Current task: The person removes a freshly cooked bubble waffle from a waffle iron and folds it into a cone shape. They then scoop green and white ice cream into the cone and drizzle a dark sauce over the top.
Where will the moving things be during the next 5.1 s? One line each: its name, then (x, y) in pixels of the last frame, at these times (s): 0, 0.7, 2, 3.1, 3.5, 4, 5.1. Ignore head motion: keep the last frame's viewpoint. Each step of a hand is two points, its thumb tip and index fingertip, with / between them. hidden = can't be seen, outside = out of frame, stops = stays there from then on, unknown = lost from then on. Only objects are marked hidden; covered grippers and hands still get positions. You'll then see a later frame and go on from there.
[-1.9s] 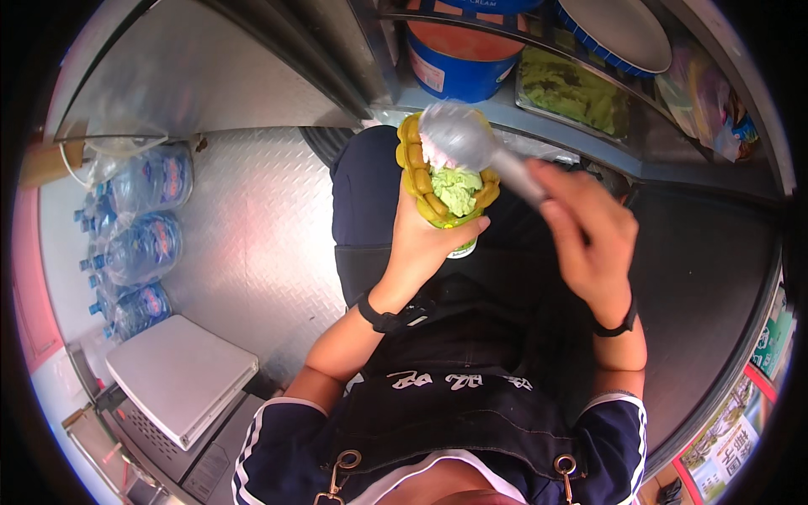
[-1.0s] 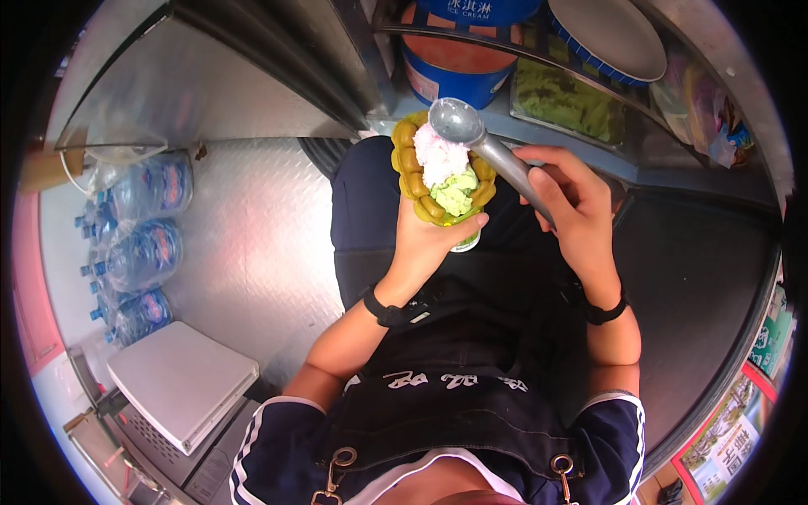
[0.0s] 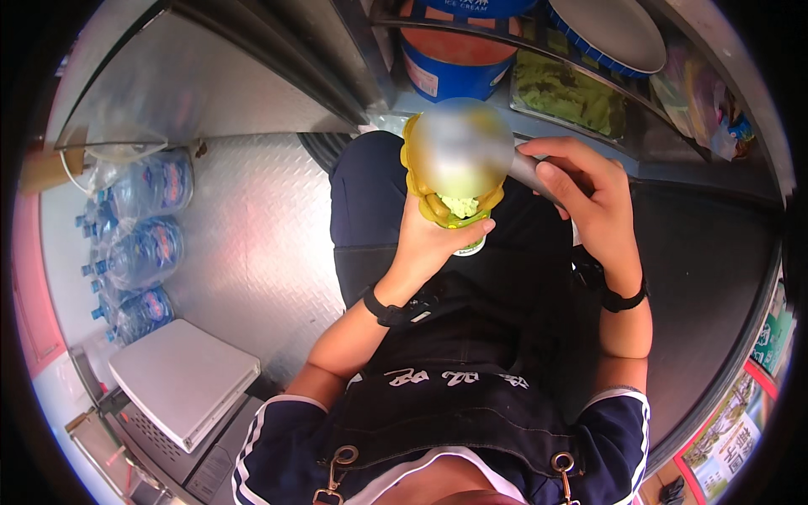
bubble waffle cone with ice cream in a paper cup: (453, 174) (450, 170) hidden (59, 384) (90, 397) (101, 422) outside
metal ice cream scoop: (505, 158) (498, 173) hidden hidden hidden hidden hidden
stainless steel fridge door: (202, 78) (202, 78) hidden (172, 149) (134, 264) stops
can of red beans: hidden hidden hidden hidden (36, 204) (378, 58) (346, 197)
right hand: (550, 168)/(535, 153) (527, 182)/(517, 165) unknown

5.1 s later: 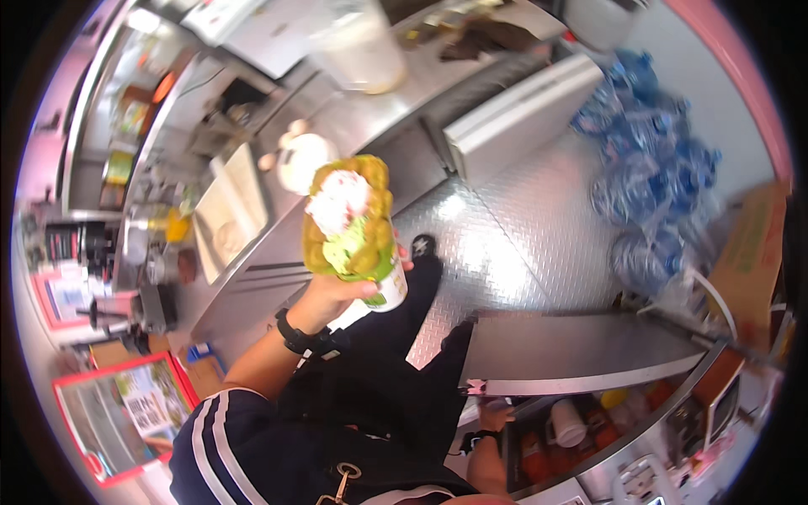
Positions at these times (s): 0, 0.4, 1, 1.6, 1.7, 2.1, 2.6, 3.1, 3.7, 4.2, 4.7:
bubble waffle cone with ice cream in a paper cup: (351, 227) (189, 251) (142, 346) (156, 360) (156, 357) (155, 348) (145, 348) (136, 338) (144, 340) (168, 334) (170, 326)
can of red beans: (477, 412) (449, 400) (177, 323) (170, 314) (172, 312) (166, 317) stops
translucent plastic can lid: hidden hidden (198, 319) (191, 300) (192, 297) stops
long metal spoon: hidden hidden hidden hidden hidden hidden hidden hidden (136, 248) (150, 323) (162, 315)
left hand: (374, 286)/(382, 222) (199, 300)/(203, 248) (148, 355)/(150, 335) (162, 372)/(162, 356) (161, 369)/(161, 353) (160, 361)/(160, 344) (149, 350)/(154, 333) (139, 345)/(145, 330) (146, 345)/(151, 332) (172, 348)/(172, 329) (173, 342)/(175, 325)
right hand: (481, 407)/(516, 412) (433, 404)/(472, 402) (210, 329)/(188, 301) (191, 315)/(188, 302) (193, 315)/(189, 300) (187, 303)/(178, 286) (190, 257)/(189, 246) (156, 182)/(158, 179) (110, 265)/(126, 261) (150, 327)/(152, 326) (156, 309)/(163, 318)

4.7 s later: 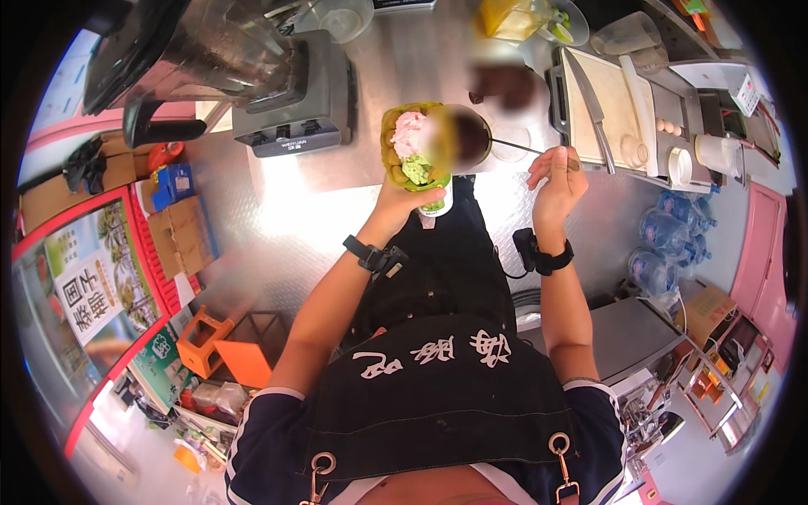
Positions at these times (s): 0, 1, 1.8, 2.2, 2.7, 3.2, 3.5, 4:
bubble waffle cone with ice cream in a paper cup: (417, 151) (399, 148) (399, 140) (404, 138) (410, 134) (411, 128) stops
long metal spoon: (518, 146) (534, 155) (548, 149) (553, 131) (563, 134) (571, 134) (576, 119) (568, 120)
left hand: (441, 191)/(430, 153) (428, 187)/(413, 149) (425, 172)/(409, 139) (439, 175)/(412, 133) (449, 173)/(419, 124) (449, 170)/(420, 120) (450, 171)/(419, 122) (454, 173)/(430, 125)
right hand: (563, 147)/(542, 161) (607, 162)/(584, 169) (638, 163)/(617, 166) (677, 157)/(649, 156) (703, 206)/(668, 187) (721, 235)/(680, 202) (726, 219)/(685, 187) (710, 178)/(678, 170)

